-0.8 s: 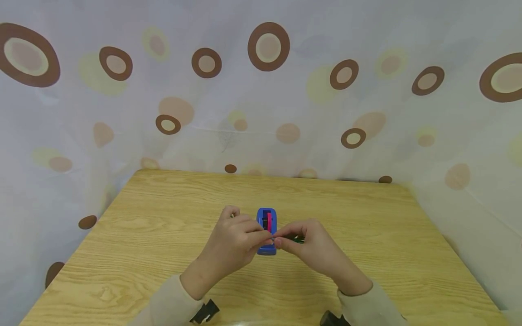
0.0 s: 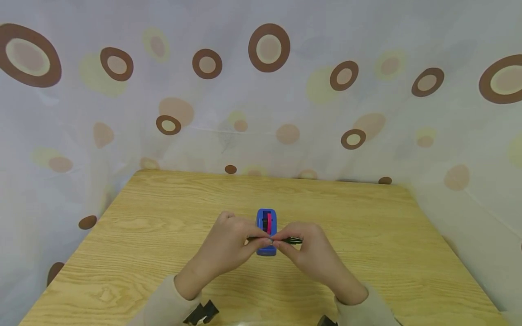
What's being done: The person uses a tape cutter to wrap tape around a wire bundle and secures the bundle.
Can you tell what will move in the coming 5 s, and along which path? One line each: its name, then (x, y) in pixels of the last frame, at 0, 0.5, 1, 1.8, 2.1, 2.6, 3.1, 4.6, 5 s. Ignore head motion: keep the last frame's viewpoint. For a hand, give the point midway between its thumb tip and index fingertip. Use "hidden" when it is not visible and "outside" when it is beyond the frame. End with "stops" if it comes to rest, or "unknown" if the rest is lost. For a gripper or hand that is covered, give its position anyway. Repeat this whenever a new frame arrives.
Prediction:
dark green wire bundle: (272, 240) (270, 240) (271, 239) (272, 240) (272, 241) (270, 241) (270, 244) (266, 275) (265, 280)
left hand: (276, 239) (274, 238) (276, 239) (276, 239) (276, 239) (275, 240) (273, 243) (266, 270) (265, 275)
right hand: (276, 241) (275, 242) (275, 239) (277, 240) (277, 241) (276, 243) (279, 245) (275, 272) (274, 277)

